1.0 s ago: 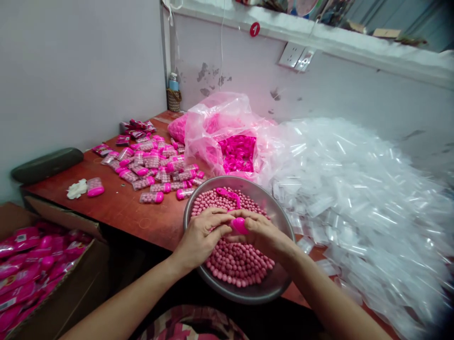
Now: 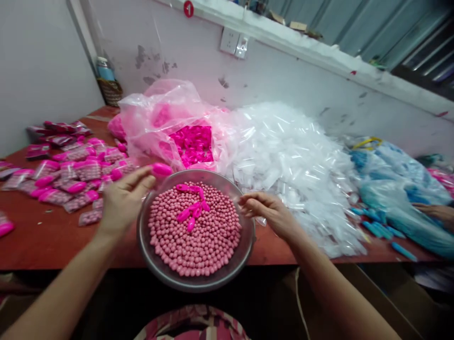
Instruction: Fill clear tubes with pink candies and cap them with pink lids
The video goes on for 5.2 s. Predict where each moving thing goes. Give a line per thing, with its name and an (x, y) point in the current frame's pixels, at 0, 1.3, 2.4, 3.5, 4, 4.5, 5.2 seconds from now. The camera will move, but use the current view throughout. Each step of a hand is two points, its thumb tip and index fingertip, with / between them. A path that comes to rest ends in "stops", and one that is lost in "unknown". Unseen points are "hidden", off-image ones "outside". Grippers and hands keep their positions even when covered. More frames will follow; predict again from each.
clear candy tube: (149, 177) (121, 197) stops
pink tube lid: (162, 170) (133, 208) stops
clear candy tube: hidden (215, 210) hidden (199, 221) (196, 216) (188, 216) (189, 220)
pink tube lid: hidden hidden hidden hidden hidden (196, 210) (205, 212)
clear candy tube: hidden (218, 196) (194, 199) stops
left hand: (156, 178)/(153, 167) (208, 225)/(210, 226) (175, 194)/(182, 187) (191, 224)/(200, 226) (187, 219)/(195, 215) (183, 218)/(193, 218) (183, 220)/(193, 209)
right hand: (247, 202)/(239, 201) (218, 195)/(211, 196) (193, 240)/(193, 244) (201, 226)/(206, 223) (181, 189)/(179, 188) (195, 216)/(187, 207) (205, 226)/(197, 205)

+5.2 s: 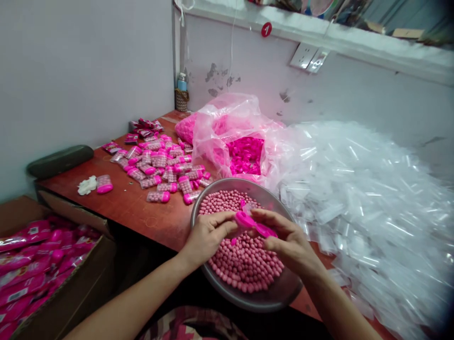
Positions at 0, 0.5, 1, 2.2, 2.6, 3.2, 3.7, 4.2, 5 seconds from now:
clear candy tube: (236, 227) (230, 205) (225, 186) (197, 198) stops
pink tube lid: (253, 225) (250, 232) (235, 180) (190, 203) stops
clear candy tube: (248, 209) (248, 209) hidden hidden hidden (245, 229) (246, 236) (234, 215) (234, 217)
left hand: (237, 225)/(247, 218) (242, 233)/(253, 223) (224, 188)/(227, 175) (243, 229)/(245, 232) (226, 212)/(233, 207) (244, 232)/(248, 238) (244, 234)/(249, 240) (233, 213)/(239, 208) (240, 225)/(241, 212)
right hand: (262, 240)/(254, 216) (253, 229)/(238, 227) (260, 207)/(249, 203) (252, 237)/(247, 237) (229, 248)/(231, 245) (248, 240)/(243, 221) (256, 245)/(258, 244) (243, 233)/(237, 230) (255, 246)/(253, 248)

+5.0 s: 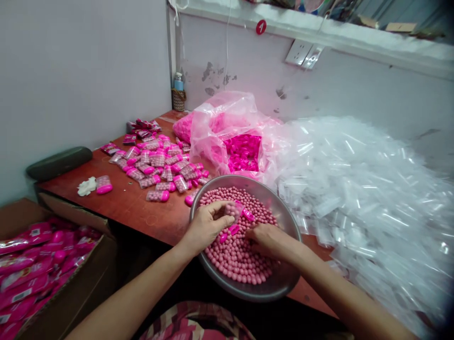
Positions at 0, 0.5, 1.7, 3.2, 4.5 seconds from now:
clear candy tube: (231, 212) (236, 217) (237, 219) (233, 220) (235, 224)
pink tube lid: hidden hidden (249, 221) (241, 217) (246, 223)
left hand: (237, 219)/(238, 207) (240, 222)/(246, 213) (241, 216)/(242, 217) (238, 222)/(245, 222) (238, 224)/(248, 217)
right hand: (253, 240)/(251, 243) (249, 213)/(240, 207) (253, 223)/(242, 216) (247, 223)/(238, 214) (249, 221)/(236, 219)

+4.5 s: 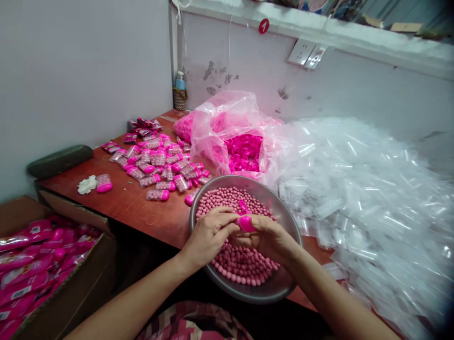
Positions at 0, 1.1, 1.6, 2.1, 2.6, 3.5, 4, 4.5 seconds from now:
clear candy tube: (235, 225) (193, 185) stops
pink tube lid: (245, 224) (202, 181) stops
clear candy tube: hidden (328, 270) (271, 238) (235, 234) (252, 232) (250, 218) (249, 224) (239, 214)
left hand: (238, 225)/(248, 218) (227, 195)/(225, 185) (272, 255)/(274, 233) (235, 221)/(240, 221) (254, 230)/(249, 223) (243, 216)/(235, 232) (242, 223)/(231, 234) (239, 204)/(229, 215)
right hand: (249, 222)/(236, 220) (341, 271)/(321, 262) (301, 232)/(300, 218) (250, 232)/(239, 226) (267, 223)/(254, 215) (264, 211)/(258, 210) (270, 214)/(263, 210) (267, 229)/(261, 230)

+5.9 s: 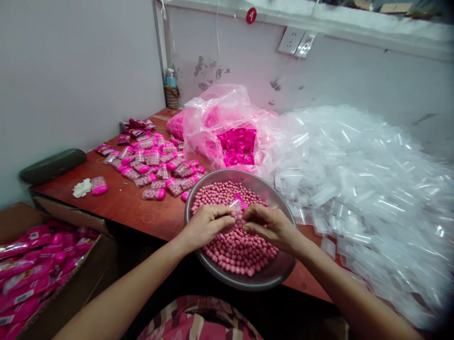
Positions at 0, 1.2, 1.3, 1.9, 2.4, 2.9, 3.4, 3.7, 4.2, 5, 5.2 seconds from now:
clear candy tube: (238, 218) (233, 207) (233, 207) (235, 212) (233, 211) (233, 207) (226, 207) (234, 208) (234, 213) (235, 210) (230, 210)
pink tube lid: hidden hidden hidden hidden hidden (231, 223) (235, 214) (246, 204) (241, 208) (244, 204) (237, 208)
left hand: (235, 219)/(241, 223) (232, 209)/(236, 202) (231, 209)/(236, 202) (233, 216)/(242, 211) (233, 214)/(240, 208) (228, 209)/(233, 202) (231, 204)/(231, 202) (231, 210)/(236, 204) (233, 214)/(240, 208) (230, 209)/(235, 205) (230, 215)/(240, 209)
right hand: (242, 226)/(244, 222) (246, 216)/(244, 219) (242, 218)/(241, 220) (242, 220)/(243, 218) (238, 220)/(236, 215) (236, 224)/(234, 219) (232, 218)/(229, 217) (244, 211)/(238, 197) (243, 212)/(237, 204) (245, 212)/(239, 198) (244, 213)/(233, 199)

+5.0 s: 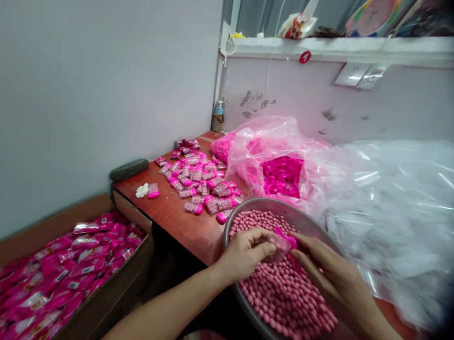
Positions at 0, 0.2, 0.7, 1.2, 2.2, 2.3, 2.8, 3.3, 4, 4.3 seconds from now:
clear candy tube: (278, 246) (271, 246) (269, 261) (276, 259) hidden hidden (213, 207) stops
pink tube lid: (291, 243) (282, 246) (279, 265) (296, 262) hidden hidden (208, 200) stops
clear candy tube: hidden hidden (287, 245) (287, 245) (287, 245) (287, 245) (277, 252) (280, 249) (285, 244) (293, 251)
left hand: (280, 247)/(283, 243) (279, 253)/(291, 250) (276, 264)/(290, 260) (281, 257)/(291, 248) (245, 195)/(242, 178) (248, 207)/(247, 195) (269, 243)/(276, 239) (260, 233)/(266, 227) (283, 249)/(286, 237) (290, 258)/(287, 249)
right hand: (295, 254)/(289, 236) (296, 256)/(284, 236) (293, 275)/(281, 253) (316, 267)/(301, 251) (302, 238)/(297, 236) (301, 244)/(297, 243) (273, 254)/(273, 254) (274, 250)/(261, 243) (287, 253)/(284, 233) (294, 256)/(285, 248)

